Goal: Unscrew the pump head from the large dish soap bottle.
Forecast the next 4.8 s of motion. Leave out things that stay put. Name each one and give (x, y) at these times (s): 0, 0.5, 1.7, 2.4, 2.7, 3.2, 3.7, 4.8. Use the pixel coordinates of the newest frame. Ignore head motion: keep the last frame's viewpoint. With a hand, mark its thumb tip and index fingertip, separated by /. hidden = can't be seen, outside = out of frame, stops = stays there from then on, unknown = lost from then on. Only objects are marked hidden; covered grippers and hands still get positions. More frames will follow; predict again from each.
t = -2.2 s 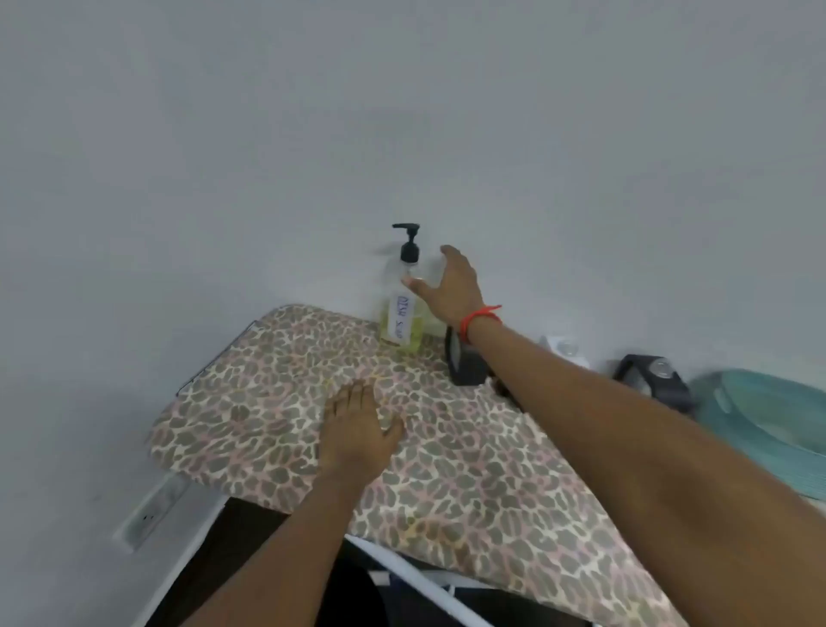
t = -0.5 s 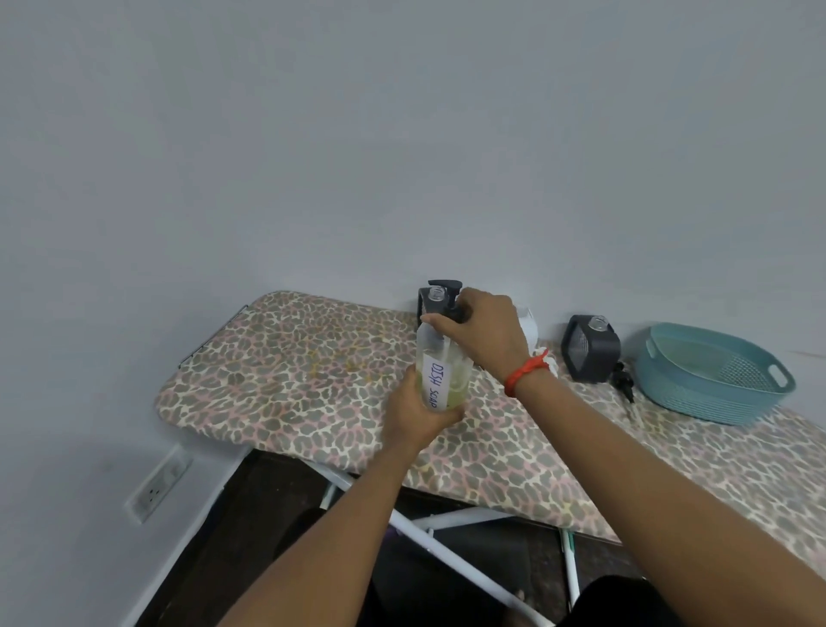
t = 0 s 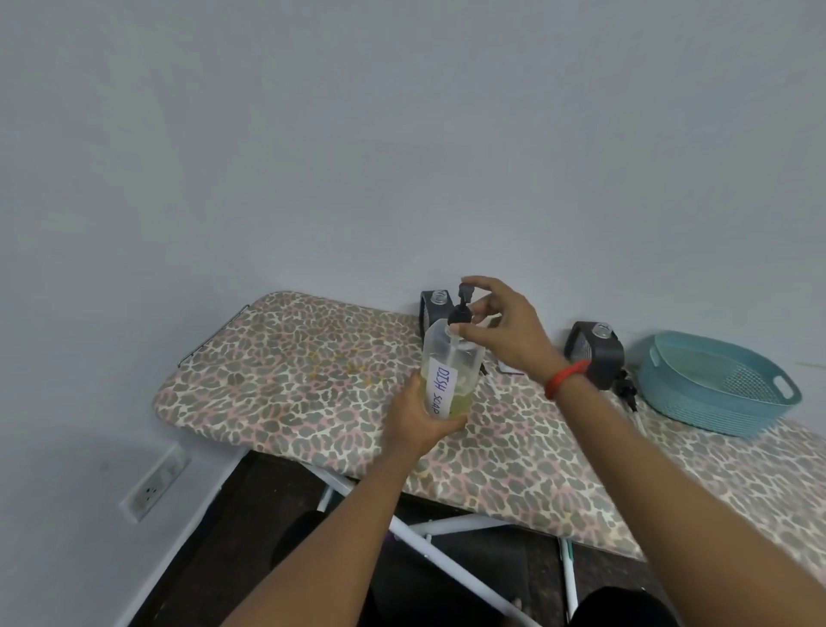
large clear dish soap bottle: (450, 371) (451, 372) (525, 317) (512, 347) (491, 374) (491, 373) (501, 382) (686, 426)
black pump head with long tube: (462, 306) (469, 306) (578, 191) (579, 222) (593, 188) (595, 189) (694, 87) (730, 443)
left hand: (471, 419)/(433, 384) (474, 422)/(437, 385) (569, 372)/(506, 334) (543, 406)/(489, 356) (518, 434)/(474, 389) (510, 432)/(471, 385) (524, 440)/(486, 393) (702, 489)/(652, 439)
right hand: (455, 331)/(463, 287) (442, 318)/(479, 282) (555, 215)/(598, 160) (522, 232)/(537, 230) (542, 202)/(564, 194) (555, 187)/(568, 187) (630, 107)/(653, 114) (708, 454)/(719, 461)

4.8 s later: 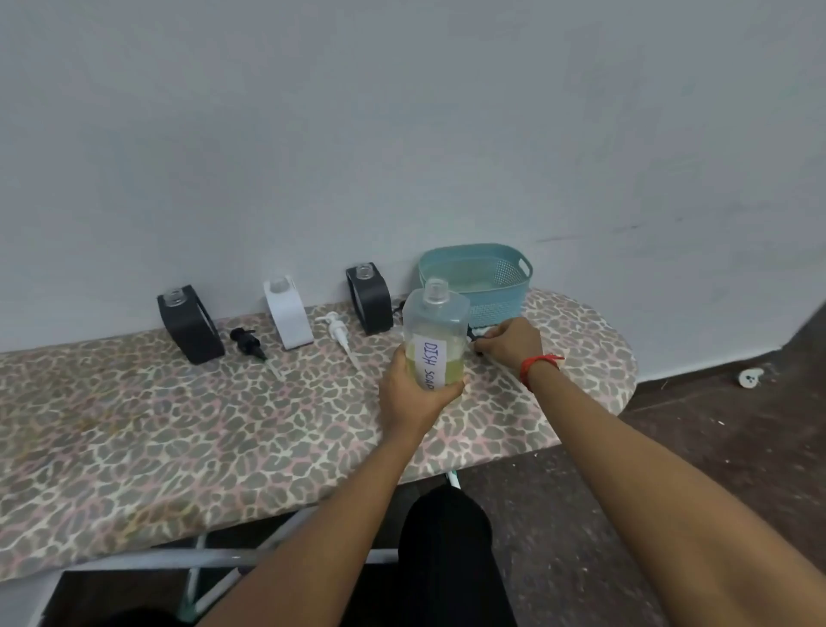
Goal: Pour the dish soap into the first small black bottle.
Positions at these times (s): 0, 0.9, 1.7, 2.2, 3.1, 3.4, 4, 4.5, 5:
large clear dish soap bottle: (435, 337) (437, 343) (437, 343) (437, 343) (437, 343) (437, 343) (403, 347) (358, 343) (344, 339)
small black bottle: (191, 324) (191, 324) (187, 323) (223, 359) (259, 383) (261, 384) (267, 388) (274, 388) (274, 389)
left hand: (465, 387)/(421, 359) (262, 408)/(254, 377) (193, 409)/(179, 395) (195, 413)/(177, 395) (289, 415)/(227, 364) (291, 417)/(232, 366) (288, 425)/(231, 366) (283, 431)/(231, 368) (284, 434)/(231, 369)
right hand: (477, 350)/(487, 352) (414, 160)/(408, 188) (149, 334)/(189, 320) (237, 347)/(234, 354) (333, 356)/(372, 328) (404, 326)/(478, 296) (361, 355)/(399, 308) (333, 374)/(335, 314) (320, 375)/(303, 313)

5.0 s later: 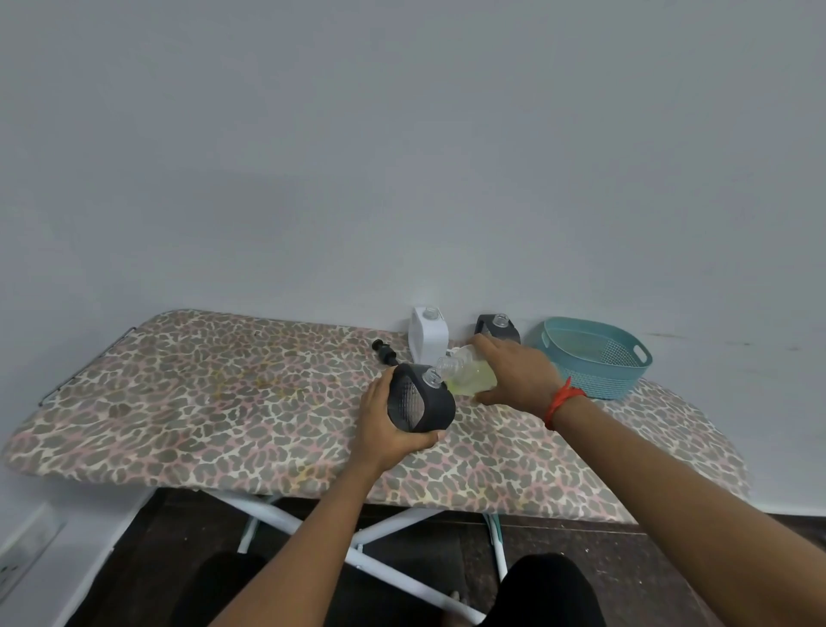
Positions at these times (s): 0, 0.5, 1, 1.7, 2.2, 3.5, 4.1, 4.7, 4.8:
large clear dish soap bottle: (493, 372) (495, 370) (497, 364) (499, 362) stops
right hand: (472, 397)/(469, 342) (472, 397)/(466, 345) (485, 393)/(470, 348) (492, 390)/(469, 347) (496, 392)/(471, 348) (497, 387)/(471, 346) stops

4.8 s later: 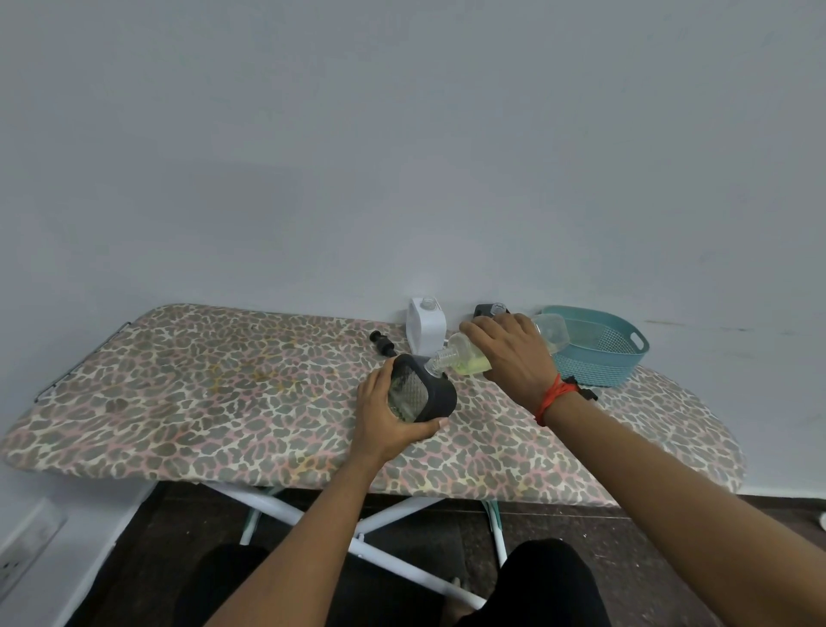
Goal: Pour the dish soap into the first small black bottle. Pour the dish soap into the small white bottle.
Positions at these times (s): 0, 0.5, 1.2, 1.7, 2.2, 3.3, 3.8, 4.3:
large clear dish soap bottle: (499, 346) (495, 363) (513, 380) stops
small black bottle: (421, 390) (421, 389) (414, 386) (387, 376) (377, 378) (345, 311) stops
left hand: (443, 419)/(390, 360) (443, 419)/(391, 359) (440, 419)/(384, 364) (427, 403)/(352, 364) (410, 403)/(371, 376) (358, 334)/(334, 316) (398, 345)/(359, 319) (444, 353)/(409, 305)
right hand: (495, 370)/(468, 333) (471, 385)/(475, 335) (481, 388)/(520, 368) (484, 390)/(520, 375) (484, 390)/(520, 376) (489, 389)/(524, 372) stops

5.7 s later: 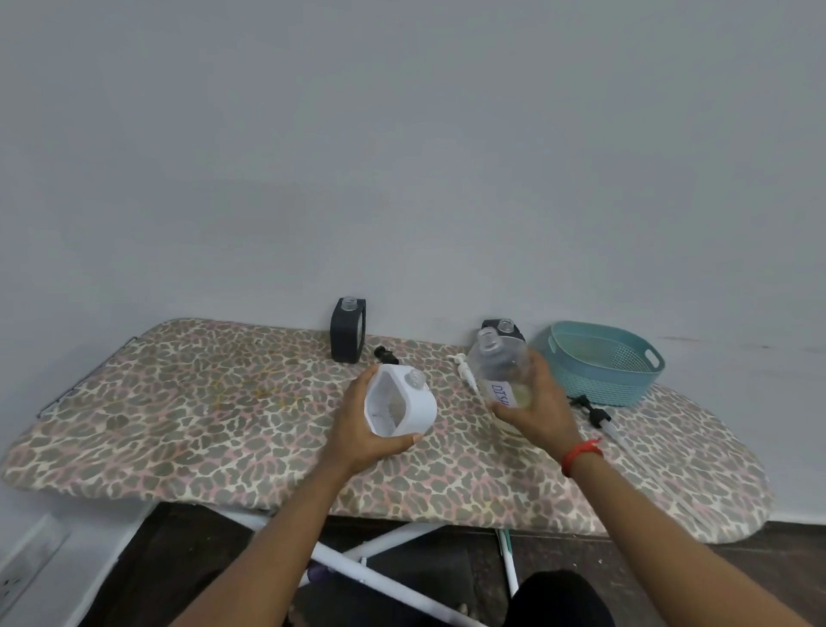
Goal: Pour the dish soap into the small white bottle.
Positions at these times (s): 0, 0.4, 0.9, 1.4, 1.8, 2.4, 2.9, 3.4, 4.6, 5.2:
large clear dish soap bottle: (503, 378) (498, 374) (484, 377) (489, 369) (490, 365) (491, 361) (491, 360) (491, 358) stops
right hand: (487, 406)/(514, 355) (502, 399)/(498, 349) (490, 403)/(476, 354) (493, 398)/(479, 348) (493, 395)/(478, 345) (491, 380)/(476, 339) (486, 382)/(477, 339) (490, 379)/(476, 338) (498, 372)/(475, 335) (500, 375)/(476, 335)

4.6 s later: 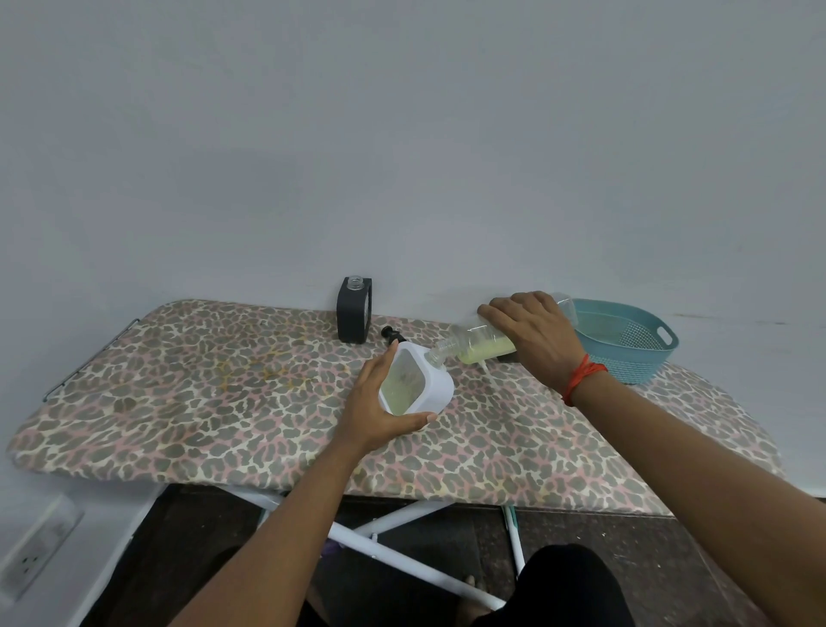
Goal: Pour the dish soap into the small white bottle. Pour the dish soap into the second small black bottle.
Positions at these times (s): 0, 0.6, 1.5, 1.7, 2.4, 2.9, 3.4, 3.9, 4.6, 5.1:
large clear dish soap bottle: (503, 331) (503, 331) (508, 348) (546, 368) (551, 373) (550, 373) (552, 372) (550, 371) (597, 379) (592, 375)
small white bottle: (416, 380) (416, 381) (414, 379) (412, 378) (394, 383) (395, 377) (445, 315) stops
left hand: (431, 417)/(398, 343) (431, 418)/(397, 343) (430, 416)/(399, 350) (430, 414)/(394, 354) (411, 420)/(369, 363) (424, 401)/(394, 379) (468, 336)/(444, 319) (466, 333)/(438, 314) (539, 346)/(495, 293) (537, 346)/(494, 293)
right hand: (510, 350)/(487, 312) (511, 353)/(488, 312) (499, 376)/(515, 336) (517, 377)/(556, 349) (518, 387)/(558, 365) (519, 389)/(559, 367) (519, 390)/(558, 367) (519, 389)/(559, 368) (561, 382)/(618, 387) (556, 384)/(616, 382)

